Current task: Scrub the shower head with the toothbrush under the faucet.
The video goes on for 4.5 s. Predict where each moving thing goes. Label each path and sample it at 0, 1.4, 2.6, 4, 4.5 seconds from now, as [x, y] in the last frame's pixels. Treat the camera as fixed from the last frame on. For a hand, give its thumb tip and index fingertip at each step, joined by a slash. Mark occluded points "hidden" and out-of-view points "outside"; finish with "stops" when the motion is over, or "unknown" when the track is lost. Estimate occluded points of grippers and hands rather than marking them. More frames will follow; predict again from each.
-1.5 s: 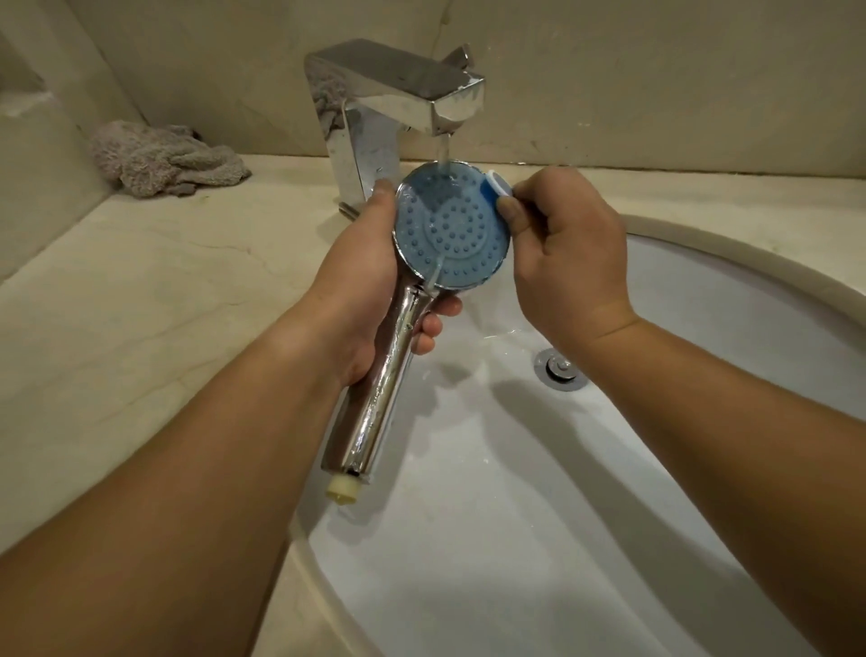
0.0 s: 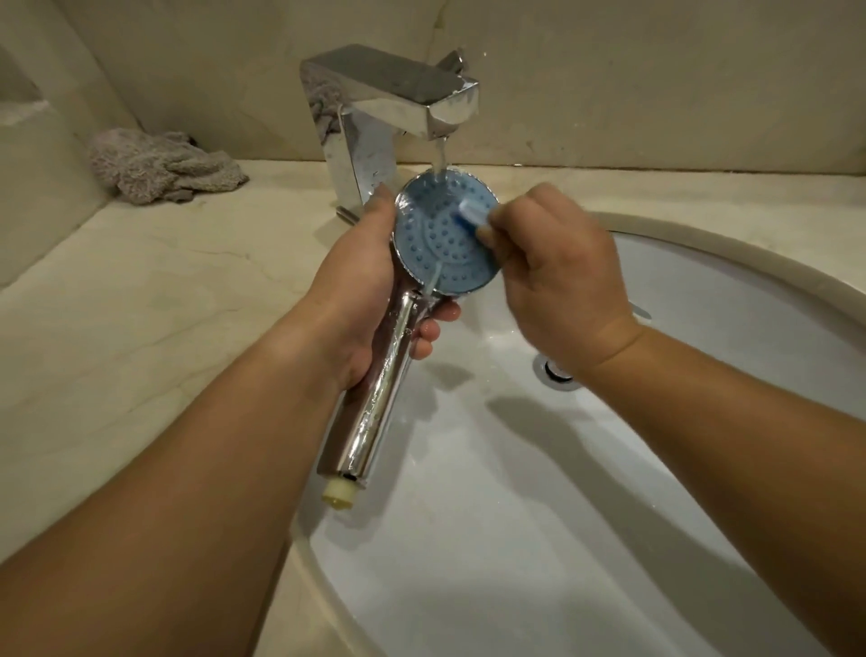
blue and white toothbrush: [548, 259] [493, 225] [533, 264] [537, 260] [498, 210]
left hand: [383, 184]/[462, 255] [414, 191]/[477, 277] [414, 194]/[474, 271] [400, 191]/[475, 263] [417, 191]/[478, 272]
right hand: [492, 221]/[505, 237] [476, 197]/[488, 218] [464, 234]/[475, 241] [483, 224]/[494, 239] [484, 197]/[493, 218]

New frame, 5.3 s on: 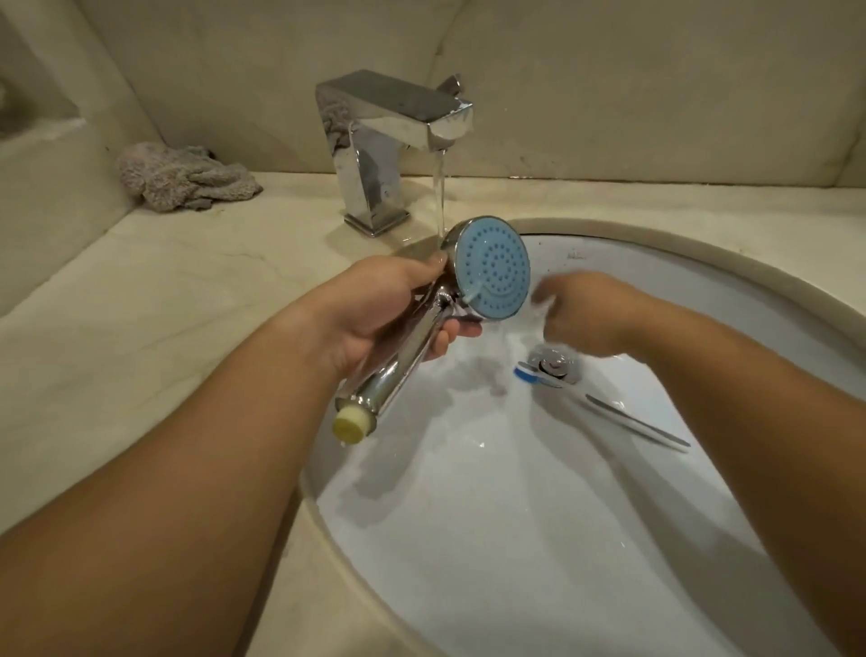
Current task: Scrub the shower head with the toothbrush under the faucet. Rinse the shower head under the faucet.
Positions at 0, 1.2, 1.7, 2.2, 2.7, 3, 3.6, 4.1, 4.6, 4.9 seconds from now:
chrome shower head with blue face: [440, 309] [466, 338] [455, 338] [456, 335] [457, 333] stops
left hand: [439, 263]/[471, 292] [473, 231]/[470, 215] [450, 252]/[459, 204] [452, 249]/[459, 208] [452, 245]/[458, 204] stops
right hand: [551, 328]/[533, 305] [431, 369]/[474, 370] [422, 298]/[427, 290] [429, 293]/[432, 284] [428, 292]/[434, 286] [427, 291]/[431, 281] [427, 288]/[431, 282] [423, 279]/[431, 263] stops

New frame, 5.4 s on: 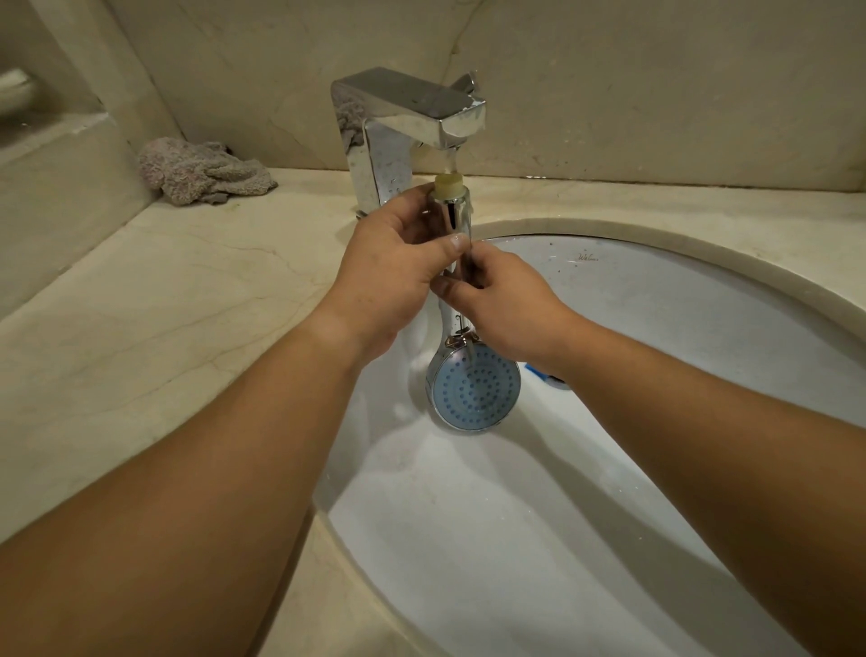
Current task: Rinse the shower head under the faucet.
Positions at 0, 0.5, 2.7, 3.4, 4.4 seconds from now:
chrome shower head with blue face: [460, 325] [460, 326] [458, 363] [485, 331] [473, 306]
left hand: [456, 247]/[459, 201] [455, 246]/[459, 203] [489, 299]/[492, 291] [460, 253]/[485, 264] [415, 217]/[456, 220]
right hand: [434, 272]/[441, 269] [432, 274]/[441, 267] [461, 376]/[437, 369] [506, 236]/[478, 246] [453, 322]/[470, 312]

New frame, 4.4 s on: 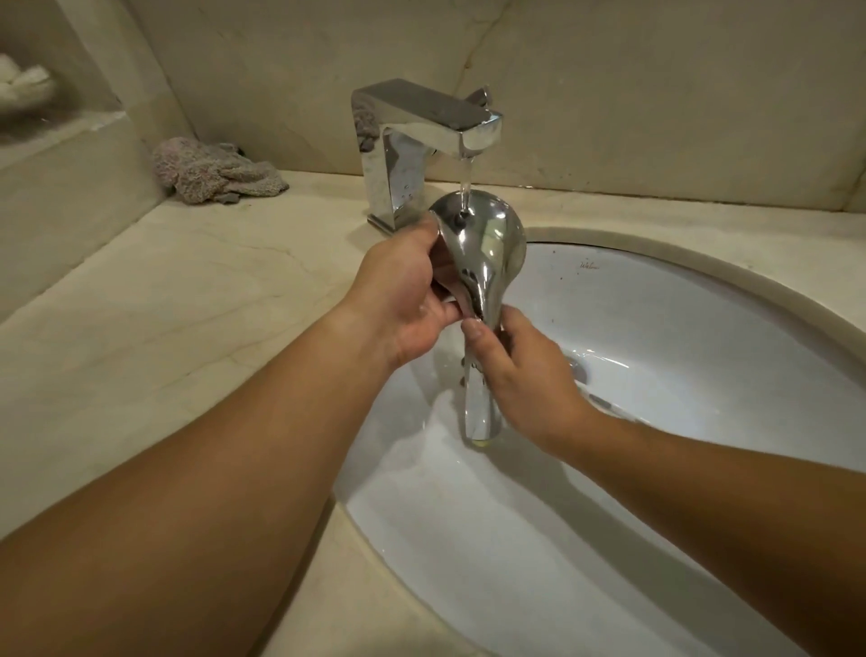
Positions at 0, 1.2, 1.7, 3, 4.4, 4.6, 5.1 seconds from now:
chrome shower head with blue face: [482, 309] [454, 333] [474, 332] [481, 324] [474, 323] [463, 323] [467, 321]
left hand: [428, 222]/[467, 226] [516, 274]/[476, 234] [470, 252]/[485, 250] [449, 240]/[489, 242] [437, 229]/[482, 230] [428, 231]/[475, 228] [421, 234]/[459, 221]
right hand: [464, 323]/[477, 315] [416, 423]/[472, 409] [481, 261]/[492, 239] [438, 282]/[487, 217] [460, 239]/[481, 209] [455, 248]/[470, 207] [472, 225]/[473, 196]

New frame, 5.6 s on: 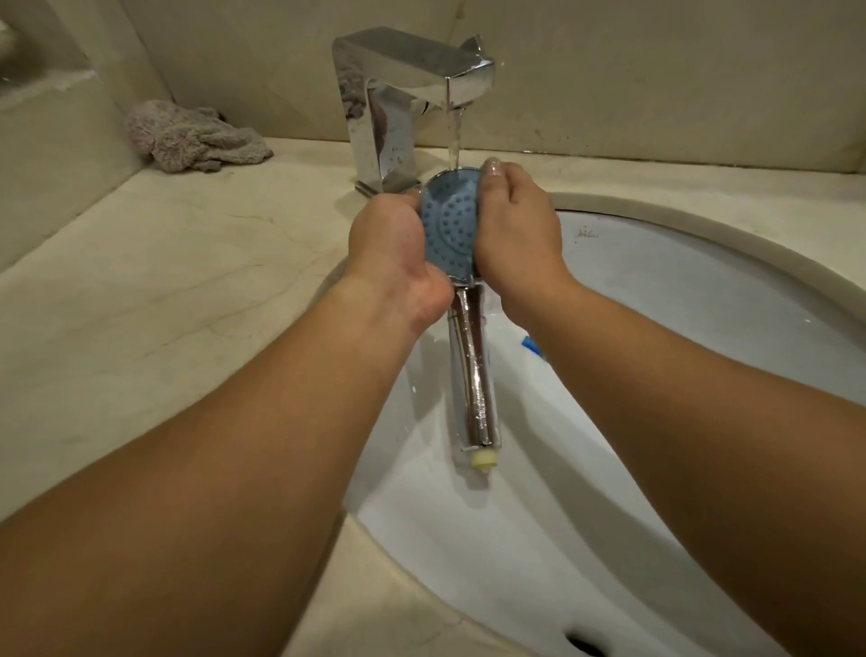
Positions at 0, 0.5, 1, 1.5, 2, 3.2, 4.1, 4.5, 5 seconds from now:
left hand: [431, 200]/[462, 185] [404, 198]/[435, 185] [409, 197]/[441, 186] [436, 195]/[470, 188] [432, 198]/[479, 196] [405, 181]/[441, 186] [443, 186]/[482, 185] [418, 192]/[459, 187] [419, 190]/[462, 191]
right hand: [494, 155]/[469, 177] [458, 262]/[470, 163] [490, 204]/[473, 168] [429, 184]/[483, 185] [426, 195]/[479, 177] [481, 187]/[472, 172] [473, 149]/[484, 181] [433, 261]/[477, 187] [416, 195]/[480, 184]

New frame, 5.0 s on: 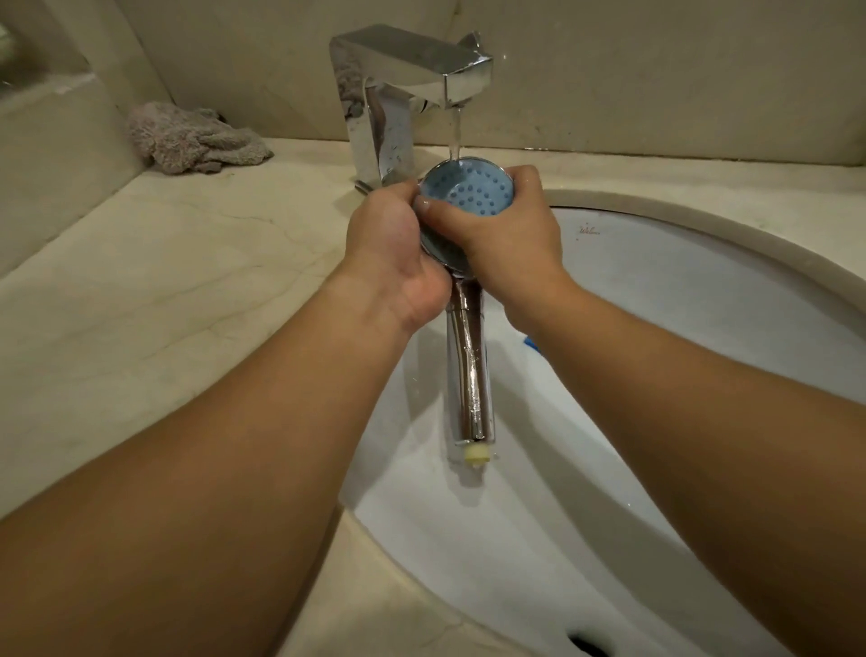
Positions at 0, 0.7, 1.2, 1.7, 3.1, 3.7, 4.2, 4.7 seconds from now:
chrome shower head with blue face: [465, 289] [451, 285] [448, 288] [466, 286] [469, 283] [475, 285] [471, 282] [444, 292]
left hand: [418, 189]/[462, 189] [412, 168]/[445, 185] [406, 176]/[448, 188] [423, 191]/[452, 185] [431, 183]/[456, 180] [437, 177]/[476, 181] [431, 180]/[481, 182] [398, 182]/[443, 194]
right hand: [415, 194]/[480, 182] [474, 204]/[465, 178] [477, 210]/[460, 182] [510, 170]/[480, 179] [500, 158]/[476, 181] [470, 152]/[485, 181] [445, 164]/[492, 178] [533, 223]/[522, 252]

